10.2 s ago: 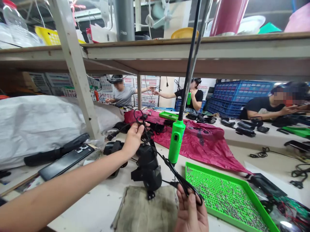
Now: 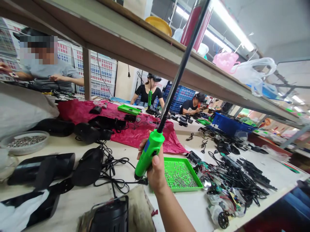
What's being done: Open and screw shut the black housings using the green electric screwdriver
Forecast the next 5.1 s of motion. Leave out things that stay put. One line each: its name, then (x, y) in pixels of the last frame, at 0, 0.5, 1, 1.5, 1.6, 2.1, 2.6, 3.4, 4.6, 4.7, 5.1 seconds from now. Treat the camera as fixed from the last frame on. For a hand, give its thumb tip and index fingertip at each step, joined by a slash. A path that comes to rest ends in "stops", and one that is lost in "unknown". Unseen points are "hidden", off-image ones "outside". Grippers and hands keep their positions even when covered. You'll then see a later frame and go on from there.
green electric screwdriver: (149, 153) (155, 156) (152, 156) (182, 185) (177, 192) (169, 191) (174, 195) (199, 211) (178, 186) (172, 176) (183, 182)
right hand: (152, 155)/(143, 143) (159, 148)/(148, 143) (157, 154)/(149, 142) (176, 186)/(162, 169) (185, 198)/(164, 175) (173, 200)/(153, 178) (162, 214)/(145, 183) (214, 227)/(181, 184) (189, 214)/(155, 179) (185, 196)/(154, 172) (193, 201)/(160, 176)

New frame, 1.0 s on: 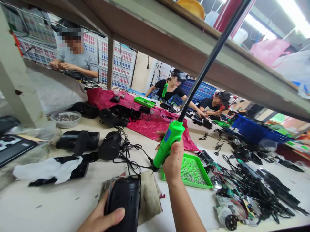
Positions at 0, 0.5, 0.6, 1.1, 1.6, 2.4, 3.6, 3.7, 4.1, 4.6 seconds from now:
black cylindrical housing with power cord: (124, 202) (123, 204) (125, 204) (122, 204) (122, 201) (121, 207) (125, 203) (124, 202) (125, 205) (131, 206)
green electric screwdriver: (168, 144) (200, 173) (196, 177) (187, 176) (191, 180) (217, 199) (192, 176) (186, 166) (197, 173) (218, 191)
right hand: (176, 141)/(167, 130) (196, 172)/(180, 156) (207, 183)/(183, 161) (193, 182)/(172, 161) (182, 190)/(164, 164) (235, 215)/(200, 171) (204, 200)/(171, 163) (201, 184)/(170, 158) (209, 190)/(176, 163) (243, 215)/(190, 167)

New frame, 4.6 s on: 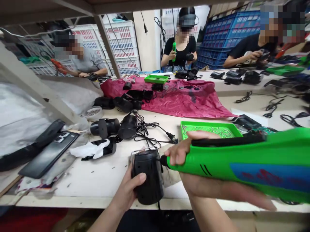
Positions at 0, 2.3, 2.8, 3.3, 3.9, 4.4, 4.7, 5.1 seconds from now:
black cylindrical housing with power cord: (148, 177) (136, 166) (134, 164) (135, 166) (136, 168) (137, 169) (139, 168) (137, 170)
green electric screwdriver: (242, 164) hidden (110, 206) (179, 189) (178, 171) (198, 170) (168, 177) (115, 169)
left hand: (145, 171)/(143, 154) (136, 161)/(133, 148) (136, 162)/(134, 150) (134, 161)/(134, 152) (137, 162)/(130, 148) (137, 163)/(131, 150) (140, 164)/(132, 148) (138, 166)/(131, 147)

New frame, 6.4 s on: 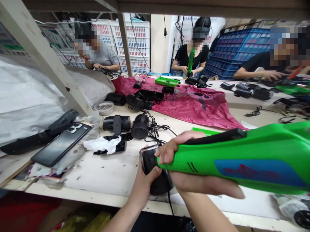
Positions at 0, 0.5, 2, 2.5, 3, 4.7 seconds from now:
black cylindrical housing with power cord: (156, 170) (159, 174) (155, 176) (153, 175) (156, 174) (161, 177)
green electric screwdriver: (230, 160) (269, 181) outside (237, 145) hidden (242, 145)
left hand: (160, 163)/(149, 148) (163, 170)/(149, 148) (146, 159)/(156, 159) (147, 160)/(147, 152) (150, 160)/(149, 154) (161, 161)/(158, 155)

